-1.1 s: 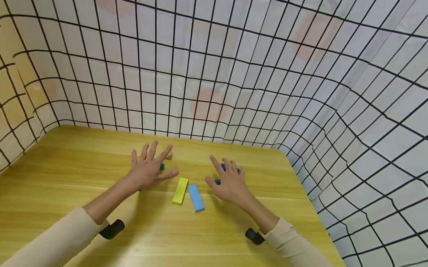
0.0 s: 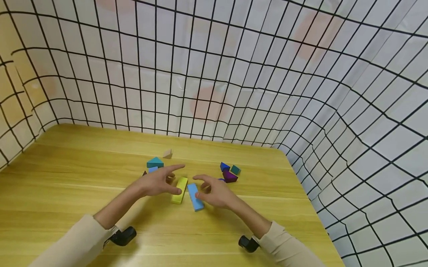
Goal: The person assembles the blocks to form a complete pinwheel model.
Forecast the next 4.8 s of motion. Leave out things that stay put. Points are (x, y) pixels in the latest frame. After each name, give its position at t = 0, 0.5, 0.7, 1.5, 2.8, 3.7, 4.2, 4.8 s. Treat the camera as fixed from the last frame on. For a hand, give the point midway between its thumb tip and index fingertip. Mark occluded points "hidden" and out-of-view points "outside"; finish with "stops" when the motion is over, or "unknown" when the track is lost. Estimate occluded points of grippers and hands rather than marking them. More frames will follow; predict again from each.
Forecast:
yellow rectangular block: (181, 189) (180, 190) (179, 190) (181, 182) (187, 179) (187, 179) (186, 182) (186, 184)
long light blue rectangular block: (195, 197) (195, 197) (195, 197) (194, 200) (185, 205) (184, 206) (184, 209) (184, 212)
left hand: (187, 177) (184, 185) (183, 187) (183, 179) (188, 177) (189, 178) (188, 181) (188, 184)
right hand: (197, 186) (197, 191) (198, 193) (197, 196) (189, 200) stops

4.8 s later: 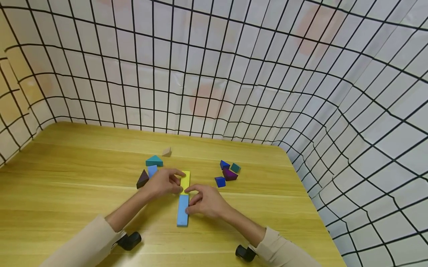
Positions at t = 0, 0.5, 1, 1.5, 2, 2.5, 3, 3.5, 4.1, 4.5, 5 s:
small dark blue triangular block: (224, 165) (224, 165) (224, 165) (224, 165) (224, 165) (224, 165) (224, 165) (223, 164) (224, 164) (222, 164) (212, 165)
left hand: (187, 183) (186, 191) stops
right hand: (188, 201) (188, 201) (188, 200) (203, 184) (220, 164) (227, 160) (227, 161) (226, 163) (226, 164) (224, 164) (214, 164)

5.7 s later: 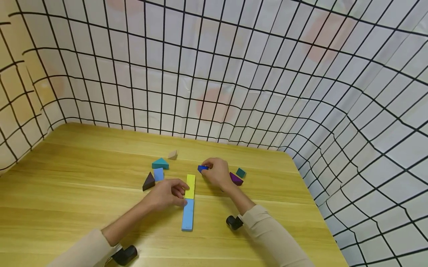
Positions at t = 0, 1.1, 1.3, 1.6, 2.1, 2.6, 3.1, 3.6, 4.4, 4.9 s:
small dark blue triangular block: (203, 168) (198, 169) (197, 169) (195, 170) (193, 170) stops
right hand: (205, 168) (203, 166) (201, 166) (199, 167) (197, 167) (196, 168) (195, 168) (196, 168) (201, 166) (216, 166)

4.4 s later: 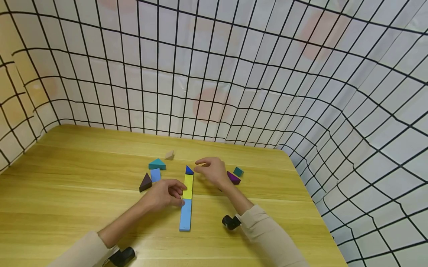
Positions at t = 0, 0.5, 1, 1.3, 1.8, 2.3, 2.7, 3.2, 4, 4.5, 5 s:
purple triangular block: (233, 178) (233, 178) (233, 178) (233, 178) (232, 177) (232, 177) (229, 174) (213, 169) (200, 171) stops
right hand: (198, 166) (213, 165) (229, 169) (233, 172) (234, 177) (233, 177) (230, 174) (214, 169) (203, 171) (205, 168) (204, 167)

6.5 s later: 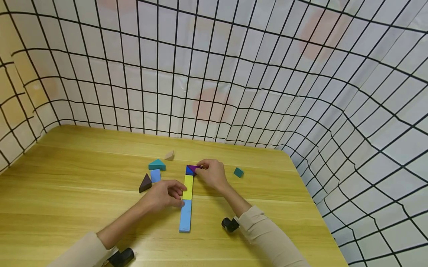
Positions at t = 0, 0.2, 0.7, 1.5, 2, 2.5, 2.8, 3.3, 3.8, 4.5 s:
right hand: (199, 168) (199, 168) (199, 167) (205, 164) (213, 169) (222, 177) (223, 181) stops

